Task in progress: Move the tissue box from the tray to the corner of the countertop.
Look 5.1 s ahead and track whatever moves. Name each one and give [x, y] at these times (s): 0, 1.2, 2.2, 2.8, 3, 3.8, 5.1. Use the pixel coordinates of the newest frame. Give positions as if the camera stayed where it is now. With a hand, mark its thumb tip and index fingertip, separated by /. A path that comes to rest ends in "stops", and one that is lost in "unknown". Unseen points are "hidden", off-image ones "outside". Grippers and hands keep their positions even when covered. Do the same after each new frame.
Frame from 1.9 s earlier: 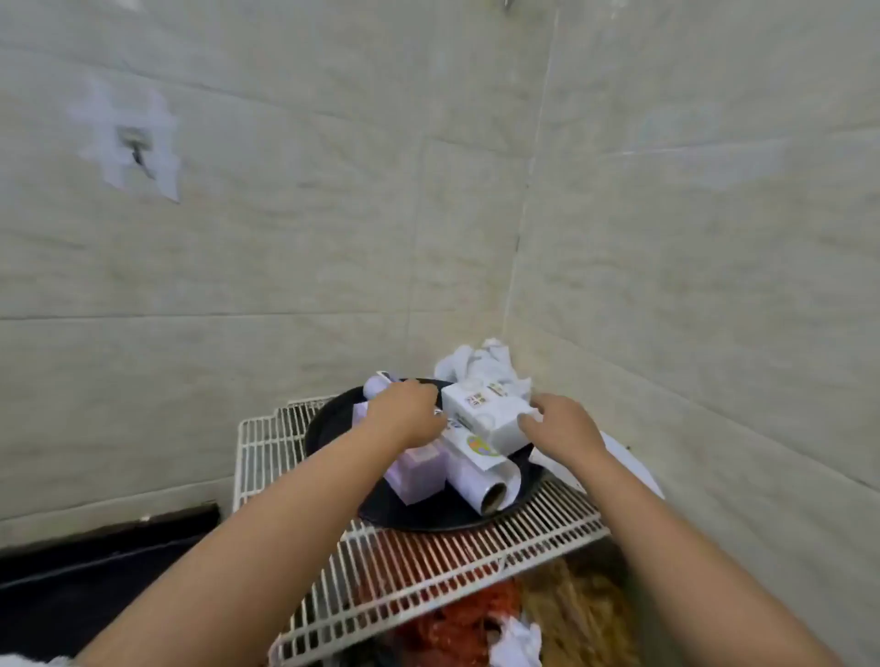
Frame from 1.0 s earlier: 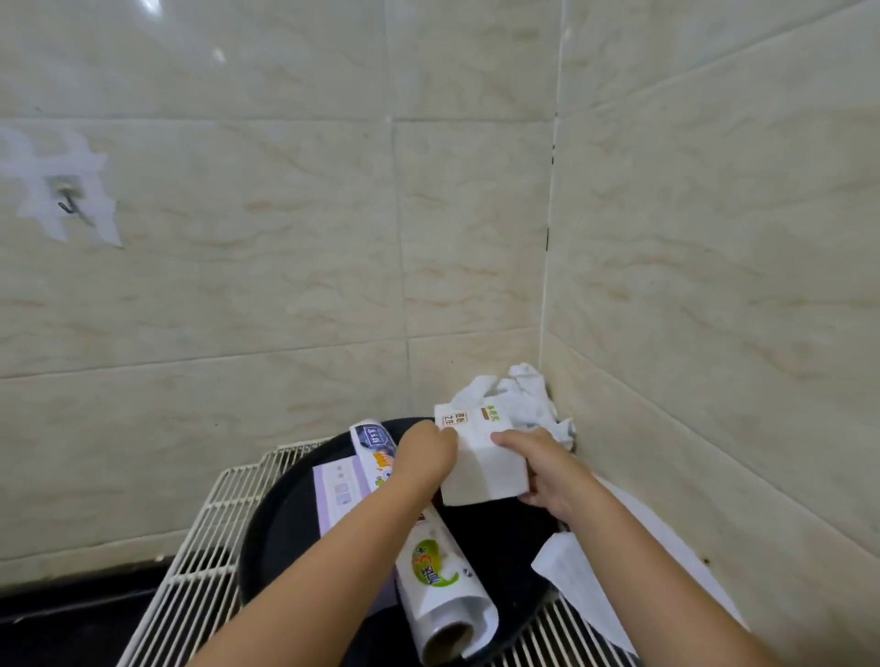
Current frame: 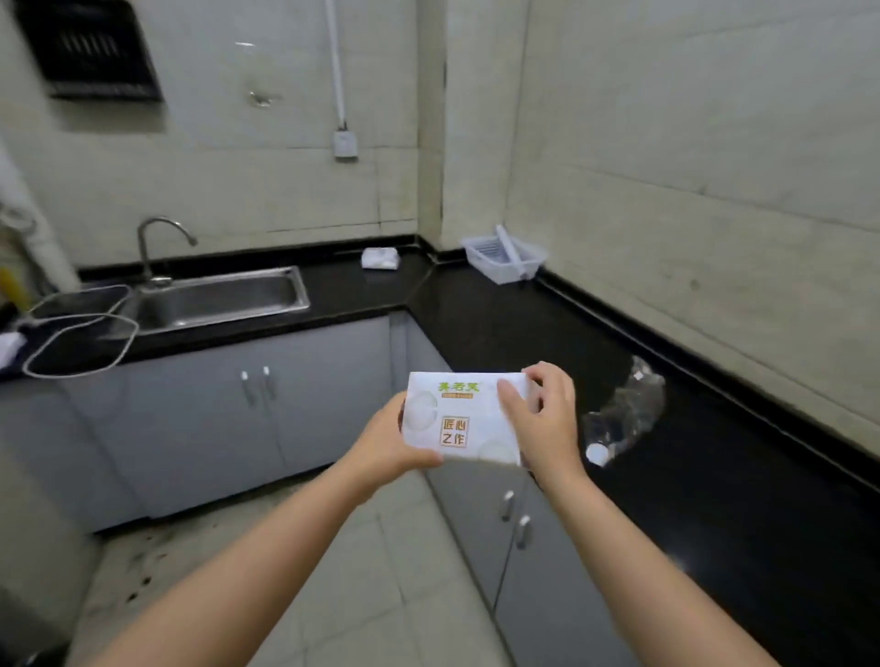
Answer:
white rectangular tissue box: [465, 417] [304, 203] [395, 210] [381, 210] [369, 215] stops
crumpled white tissue pack: [380, 257] [380, 257] [382, 254] [368, 249] [362, 251] [382, 253] [374, 237]
left hand: [445, 462]/[452, 415] [312, 259]/[316, 228] [371, 260]/[373, 251] [354, 248]/[355, 251] [345, 251]/[348, 254] [367, 256]/[369, 256] [362, 243]/[355, 247]
right hand: [500, 386]/[513, 374] [328, 252]/[334, 227] [405, 245]/[417, 237] [390, 243]/[398, 238] [379, 247]/[379, 238] [392, 250]/[393, 250] [392, 232]/[394, 244]

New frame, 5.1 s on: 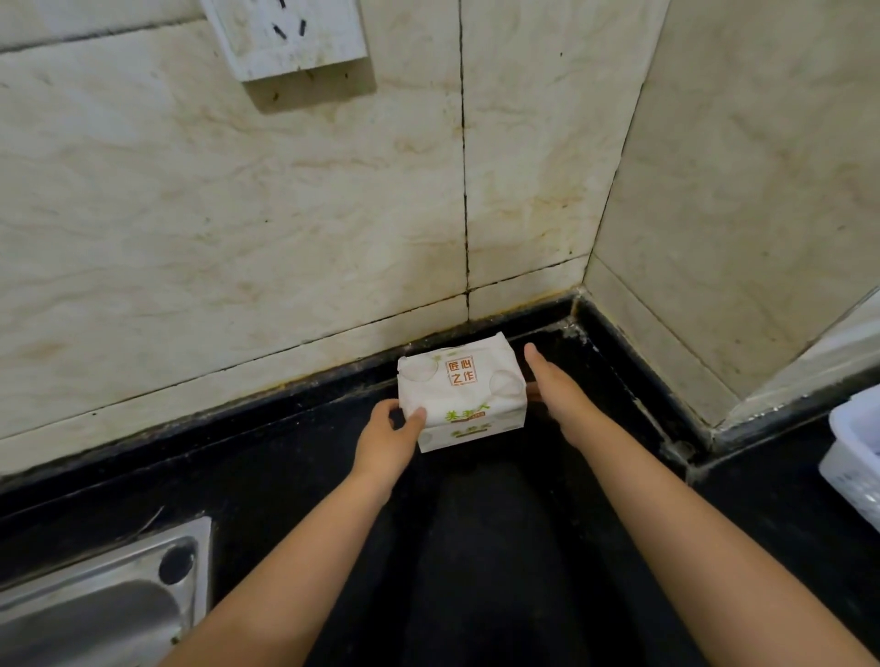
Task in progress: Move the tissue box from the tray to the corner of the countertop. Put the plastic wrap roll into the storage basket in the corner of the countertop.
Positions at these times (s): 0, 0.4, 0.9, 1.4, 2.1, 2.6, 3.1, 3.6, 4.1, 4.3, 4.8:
white rectangular tissue box: [470, 430] [471, 429] [562, 426] [574, 417] stops
crumpled white tissue pack: [461, 381] [460, 381] [580, 375] [589, 374] stops
left hand: [417, 405]/[396, 397] [421, 409]/[387, 402] [523, 389]/[503, 371] [504, 456]/[495, 417] unknown
right hand: [521, 346]/[519, 363] [537, 341]/[526, 366] [658, 426]/[628, 426] [607, 476]/[615, 474] unknown

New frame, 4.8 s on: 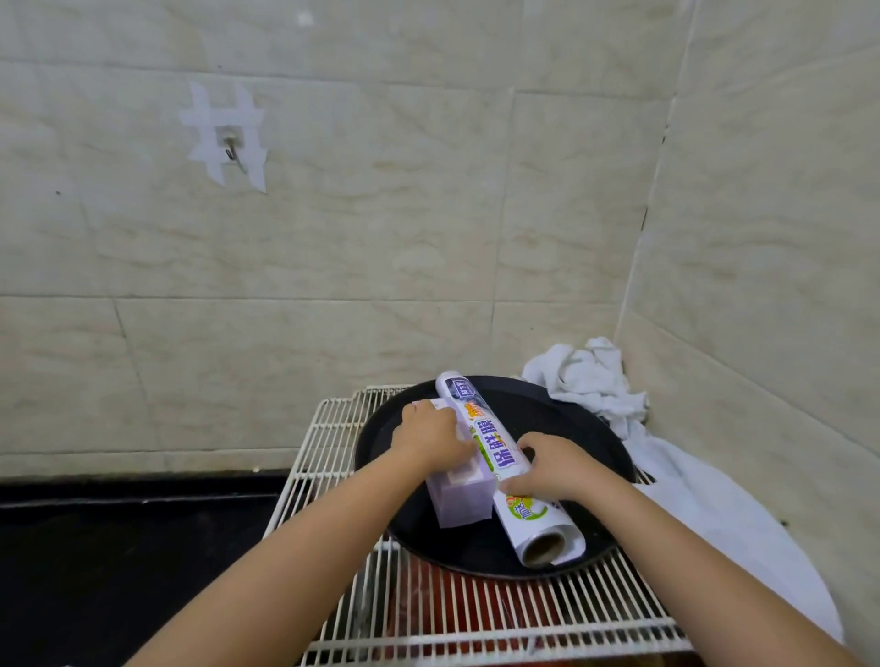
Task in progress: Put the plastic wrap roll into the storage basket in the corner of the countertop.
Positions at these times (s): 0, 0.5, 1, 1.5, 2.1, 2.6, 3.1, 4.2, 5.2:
labeled plastic wrap roll: [503, 462] [526, 440] [299, 495] hidden hidden hidden outside outside outside
purple packaging box: [455, 470] [452, 468] [448, 443] stops
left hand: [472, 439]/[448, 421] [458, 426]/[443, 412] [246, 556]/[266, 457] unknown
right hand: [496, 487]/[510, 464] [520, 464]/[534, 457] [362, 553]/[353, 506] unknown

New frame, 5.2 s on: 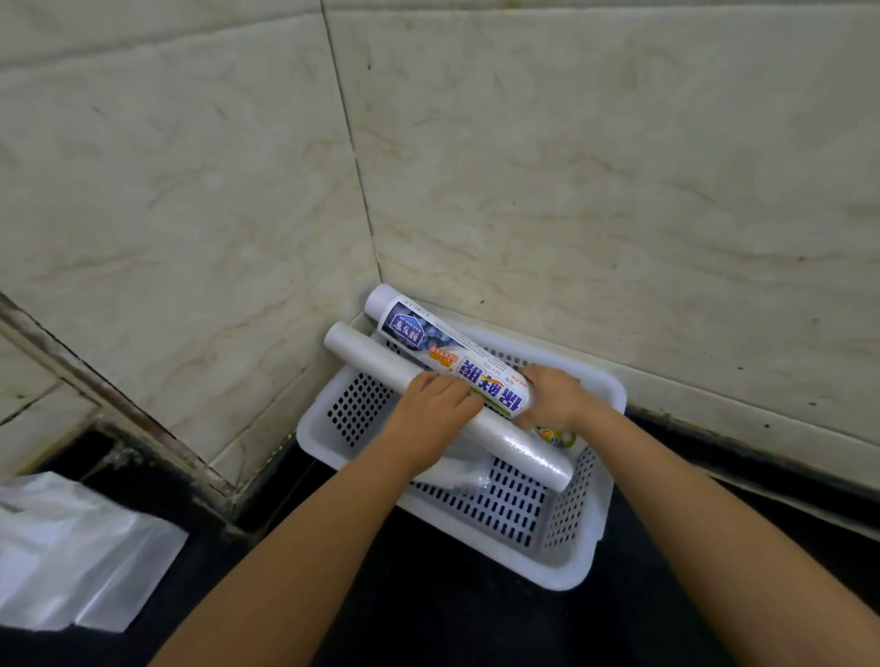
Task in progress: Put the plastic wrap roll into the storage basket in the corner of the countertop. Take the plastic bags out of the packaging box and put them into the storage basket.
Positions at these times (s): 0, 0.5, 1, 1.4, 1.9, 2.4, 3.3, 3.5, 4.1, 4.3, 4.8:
left hand: [436, 461]/[465, 431] [457, 426]/[478, 402] [462, 409]/[480, 378] [437, 444]/[451, 420] outside unknown
right hand: [509, 427]/[505, 389] [503, 413]/[522, 388] [535, 412]/[537, 389] [561, 452]/[560, 423] unknown

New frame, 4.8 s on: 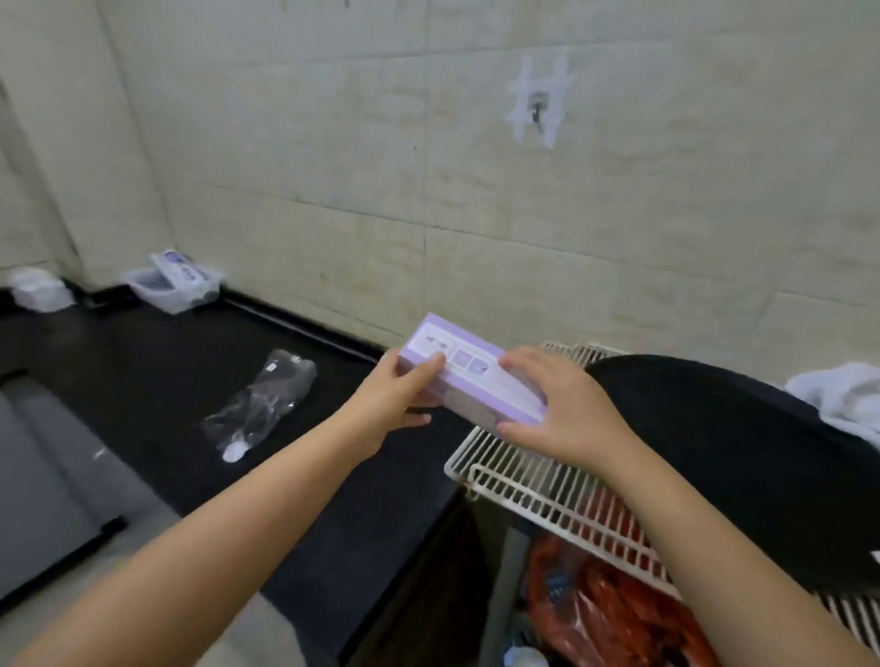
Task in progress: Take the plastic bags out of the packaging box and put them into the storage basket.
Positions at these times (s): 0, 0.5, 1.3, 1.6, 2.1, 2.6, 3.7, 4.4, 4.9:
purple packaging box: [474, 375] [22, 535] outside outside outside outside [57, 336] [58, 333] [70, 321]
left hand: [442, 355]/[438, 358] outside outside outside outside outside [53, 350]/[78, 332] [58, 350]/[84, 330] [65, 341]/[86, 324]
right hand: [495, 425]/[491, 361] [86, 546]/[73, 467] outside outside outside outside/[2, 311] [54, 335]/[83, 332] [56, 328]/[78, 326] [77, 326]/[77, 317]

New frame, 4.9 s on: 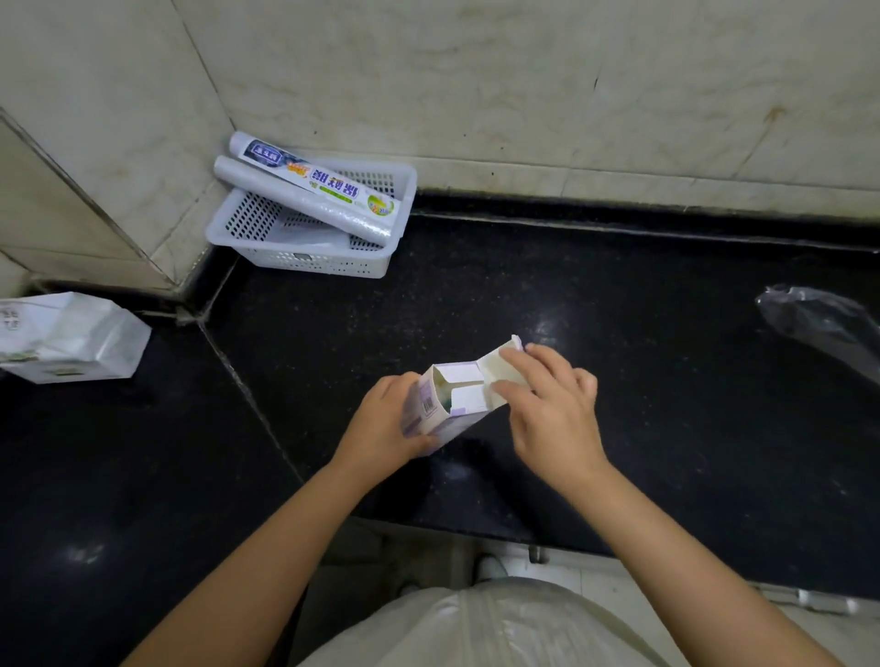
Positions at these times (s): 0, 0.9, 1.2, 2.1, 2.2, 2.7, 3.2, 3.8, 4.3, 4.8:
purple packaging box: [447, 402] [433, 408] [430, 413] [442, 430] [443, 434] [437, 407] [441, 403] [436, 404] [436, 404] hidden
folded blue-striped plastic bags: hidden [453, 406] [444, 411] [468, 427] [466, 433] [475, 397] [528, 328] [371, 320] [307, 223] [297, 189]
left hand: [439, 438]/[425, 383] [439, 441]/[429, 389] [431, 449]/[421, 396] [431, 459]/[440, 409] [432, 460]/[442, 406] [423, 439]/[428, 374] [457, 386]/[439, 353] [329, 303]/[329, 303] [252, 216]/[259, 220] [257, 218]/[267, 229]
right hand: [527, 414]/[498, 393] [481, 415]/[465, 380] [468, 428]/[449, 367] [457, 451]/[460, 418] [456, 451]/[460, 426] [480, 393]/[520, 402] [561, 340]/[584, 366] [409, 337]/[416, 300] [337, 240]/[358, 232] [320, 204]/[330, 200]

